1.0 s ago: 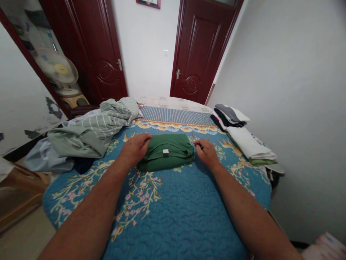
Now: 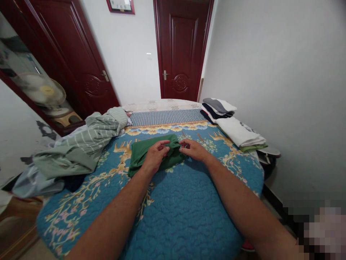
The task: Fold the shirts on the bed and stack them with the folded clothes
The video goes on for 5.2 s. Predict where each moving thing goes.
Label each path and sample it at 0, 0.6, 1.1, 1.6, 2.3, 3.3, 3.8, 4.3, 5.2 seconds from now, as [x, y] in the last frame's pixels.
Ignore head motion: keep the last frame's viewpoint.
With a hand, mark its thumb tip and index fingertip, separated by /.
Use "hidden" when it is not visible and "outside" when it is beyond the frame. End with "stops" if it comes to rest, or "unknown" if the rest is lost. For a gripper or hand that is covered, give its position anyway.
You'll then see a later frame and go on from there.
left hand: [171, 147]/[170, 142] [172, 149]/[173, 141] [174, 152]/[177, 145] [175, 162]/[178, 157] [176, 164]/[176, 162] [142, 163]/[135, 155] [128, 146]/[129, 151] [134, 144]/[133, 150] [131, 143]/[135, 142]
right hand: [181, 150]/[179, 146] [180, 151]/[179, 151] [187, 154]/[184, 154] [190, 155]/[188, 155] [185, 154]/[185, 153] [172, 152]/[168, 142] [169, 159]/[166, 149] stops

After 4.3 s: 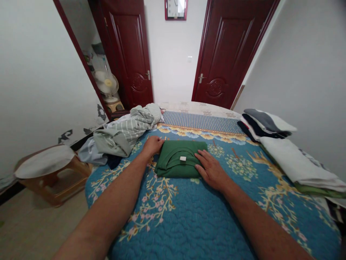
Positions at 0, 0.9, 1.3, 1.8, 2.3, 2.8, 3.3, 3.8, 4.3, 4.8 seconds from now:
green T-shirt: [182, 158] [182, 158] [182, 158] [182, 158] [182, 158] [182, 158] [182, 158] [182, 158] [182, 158] [190, 152]
left hand: [164, 139]/[161, 145] [163, 139]/[165, 138] [183, 152]/[182, 143] [183, 152]/[185, 143] [183, 152]/[180, 142] [177, 155]/[169, 144] [171, 161]/[165, 148] [169, 174]/[165, 155] [166, 171]/[173, 164] [176, 161]/[175, 159]
right hand: [196, 165]/[194, 154] [196, 165]/[193, 154] [200, 163]/[196, 156] [184, 149]/[183, 142] [187, 150]/[189, 143] [191, 149]/[193, 142] [194, 157]/[199, 147] [207, 155]/[208, 149] [211, 154]/[210, 158] unknown

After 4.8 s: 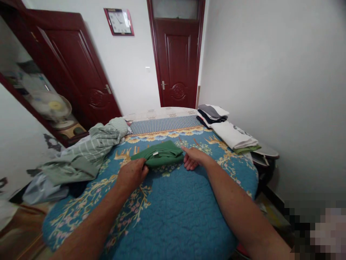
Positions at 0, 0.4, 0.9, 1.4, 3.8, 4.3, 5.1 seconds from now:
green T-shirt: [158, 154] [166, 156] [170, 159] [170, 158] [212, 108] [213, 108] [212, 111]
left hand: [145, 166]/[146, 165] [177, 171]/[176, 172] [155, 153]/[157, 154] [156, 152]/[164, 150] [153, 151]/[154, 150] [153, 151]/[154, 149] [113, 151]/[104, 150]

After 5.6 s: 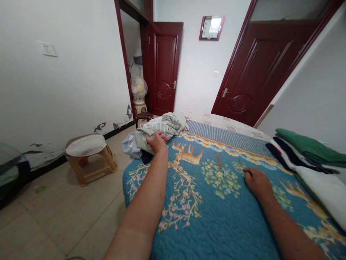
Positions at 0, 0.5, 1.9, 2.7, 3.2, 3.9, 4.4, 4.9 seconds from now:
pale green shirt with white stripes: [159, 129] [162, 128] [205, 163] [203, 168] [208, 170] [205, 152] [217, 156] [220, 160]
left hand: [156, 133]/[148, 133] [164, 130]/[163, 129] [220, 174]/[221, 168] [224, 175]/[221, 170] [217, 173]/[216, 168] [189, 146]/[191, 137] [185, 144]/[187, 142] [200, 164]/[198, 162]
right hand: [247, 173]/[243, 171] [247, 172]/[243, 170] [226, 173]/[223, 168] [232, 165]/[225, 161] [250, 164]/[248, 162] [233, 173]/[229, 163] [280, 165]/[275, 160] [268, 168]/[264, 168]

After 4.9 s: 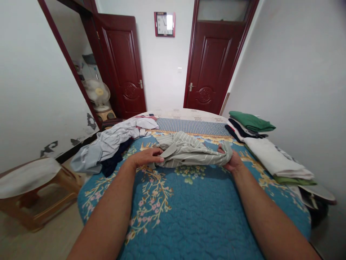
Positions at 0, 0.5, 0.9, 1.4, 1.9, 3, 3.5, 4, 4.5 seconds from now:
pale green shirt with white stripes: [189, 151] [191, 153] [189, 156] [182, 150] [179, 149] [183, 149] [185, 150] [175, 154] [179, 155]
left hand: [164, 161]/[165, 159] [173, 158]/[174, 156] [178, 155]/[181, 154] [191, 164]/[192, 161] [189, 164]/[189, 164] [156, 136]/[155, 132] [158, 139]/[154, 129] [147, 139]/[143, 134] [158, 146]/[161, 140]
right hand: [222, 147]/[220, 148] [218, 148]/[215, 150] [215, 147]/[213, 145] [192, 160]/[190, 161] [195, 158]/[189, 153] unknown

